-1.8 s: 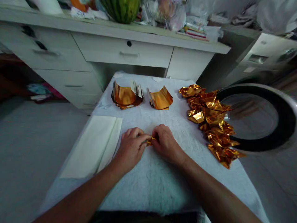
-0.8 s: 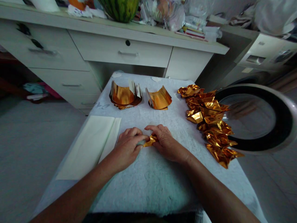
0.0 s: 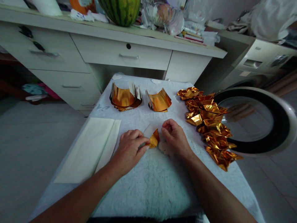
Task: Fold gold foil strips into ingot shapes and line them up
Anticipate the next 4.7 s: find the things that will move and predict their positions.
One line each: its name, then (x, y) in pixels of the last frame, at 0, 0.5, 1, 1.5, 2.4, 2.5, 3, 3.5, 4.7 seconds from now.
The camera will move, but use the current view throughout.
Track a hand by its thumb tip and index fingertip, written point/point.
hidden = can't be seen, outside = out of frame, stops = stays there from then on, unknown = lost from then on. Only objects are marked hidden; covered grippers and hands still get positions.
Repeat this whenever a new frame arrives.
gold foil sheet with white backing: (151, 138) (150, 139) (149, 135) (149, 130) (147, 127) (146, 128) (145, 136) stops
left hand: (147, 145)/(150, 144) (145, 143)/(146, 130) (145, 143)/(143, 122) (140, 130)/(134, 118) (144, 133)/(142, 120) (142, 132)/(142, 120) (140, 135)/(147, 126) (139, 139)/(145, 133) (142, 147)/(143, 148)
right hand: (162, 130)/(162, 129) (156, 133)/(157, 131) (156, 131)/(159, 130) (156, 135)/(159, 134) (152, 136)/(156, 123) (158, 135)/(159, 121) (157, 145)/(148, 146) (146, 152)/(143, 154) (146, 146)/(147, 147)

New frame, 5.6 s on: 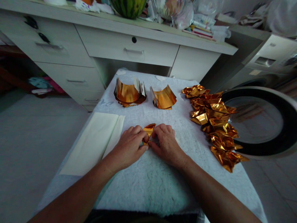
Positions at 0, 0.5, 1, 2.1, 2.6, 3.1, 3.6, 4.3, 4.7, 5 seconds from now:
left hand: (146, 146)/(146, 144) (147, 145)/(146, 144) (146, 145)/(147, 144) (142, 140)/(145, 135) (144, 131)/(146, 129) (139, 128)/(142, 125) (141, 130)/(146, 130) (143, 137)/(151, 135) (145, 140)/(150, 142) (152, 150)/(151, 145)
right hand: (151, 142)/(152, 139) (151, 142)/(153, 138) (160, 140)/(162, 131) (159, 134)/(158, 134) (160, 131)/(162, 130) (158, 136)/(157, 137) (158, 136)/(157, 138) (157, 151)/(157, 145) (161, 152)/(157, 147) (159, 149)/(155, 146)

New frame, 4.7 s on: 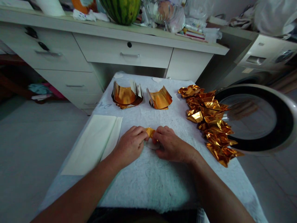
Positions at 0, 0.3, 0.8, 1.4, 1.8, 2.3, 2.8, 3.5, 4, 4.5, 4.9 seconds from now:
left hand: (143, 140)/(148, 142) (149, 149)/(149, 144) (148, 148)/(150, 146) (152, 143)/(150, 144) (150, 143)/(150, 146) (153, 145)/(153, 145) (153, 146)/(156, 146) (153, 142)/(152, 145) (151, 143)/(151, 145) (152, 144)/(150, 145) (152, 143)/(153, 142)
right hand: (158, 151)/(155, 146) (156, 148)/(153, 145) (159, 145)/(158, 148) (156, 142)/(157, 141) (158, 141)/(155, 140) (161, 144)/(157, 144) (159, 145)/(157, 147) (157, 142)/(157, 142) (160, 139)/(155, 141) (157, 142)/(155, 141) (159, 139)/(155, 141)

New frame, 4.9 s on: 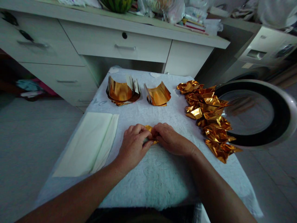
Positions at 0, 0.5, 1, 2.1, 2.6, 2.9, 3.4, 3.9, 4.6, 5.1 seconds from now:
left hand: (150, 141)/(151, 140) (150, 143)/(154, 140) (149, 143)/(153, 140) (134, 136)/(142, 133) (139, 132)/(142, 133) (140, 134)/(144, 135) (141, 135)/(146, 134) (142, 139)/(147, 136) (141, 136)/(142, 138) (141, 137)/(142, 139)
right hand: (157, 137)/(153, 138) (158, 137)/(153, 139) (153, 140)/(153, 138) (154, 142)/(152, 142) (154, 143)/(153, 144) (158, 139)/(155, 139) (155, 141)/(156, 143) (161, 137)/(156, 138) (159, 136)/(157, 138) (159, 136)/(157, 138)

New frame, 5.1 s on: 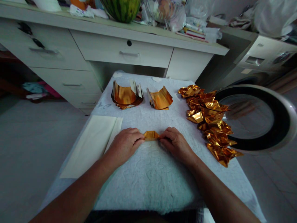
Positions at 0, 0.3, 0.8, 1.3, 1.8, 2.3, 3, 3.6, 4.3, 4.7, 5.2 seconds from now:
left hand: (144, 140)/(145, 142) (144, 139)/(144, 141) (144, 137)/(142, 140) (144, 138)/(141, 140) (143, 138)/(141, 140) (142, 138)/(144, 137) (143, 138)/(145, 137) (144, 141)/(154, 138) (147, 138)/(147, 134) (145, 138)/(145, 136) (148, 135)/(151, 135)
right hand: (161, 139)/(160, 142) (161, 138)/(159, 140) (159, 135)/(161, 140) (160, 137)/(161, 140) (159, 135)/(161, 138) (159, 136)/(160, 138) (157, 134)/(162, 137) (156, 134)/(161, 137) (156, 134)/(159, 136) stops

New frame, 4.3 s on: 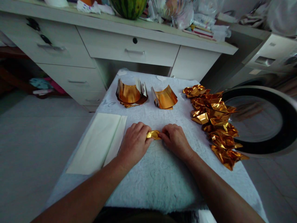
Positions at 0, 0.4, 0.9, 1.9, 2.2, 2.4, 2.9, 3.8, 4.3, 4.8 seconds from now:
left hand: (151, 137)/(150, 133) (149, 137)/(149, 135) (152, 134)/(155, 134) (148, 134)/(152, 132) (148, 135)/(152, 135) (147, 136)/(152, 132) (147, 136)/(153, 138) (143, 139)/(151, 137) (142, 139)/(151, 137) (146, 142)/(151, 138)
right hand: (160, 134)/(162, 135) (160, 134)/(161, 135) (161, 133)/(163, 137) (160, 134)/(164, 140) (159, 135)/(165, 140) (159, 134)/(166, 139) (158, 134)/(156, 137) (154, 138)/(157, 135) (164, 136)/(163, 132) (171, 135)/(168, 133)

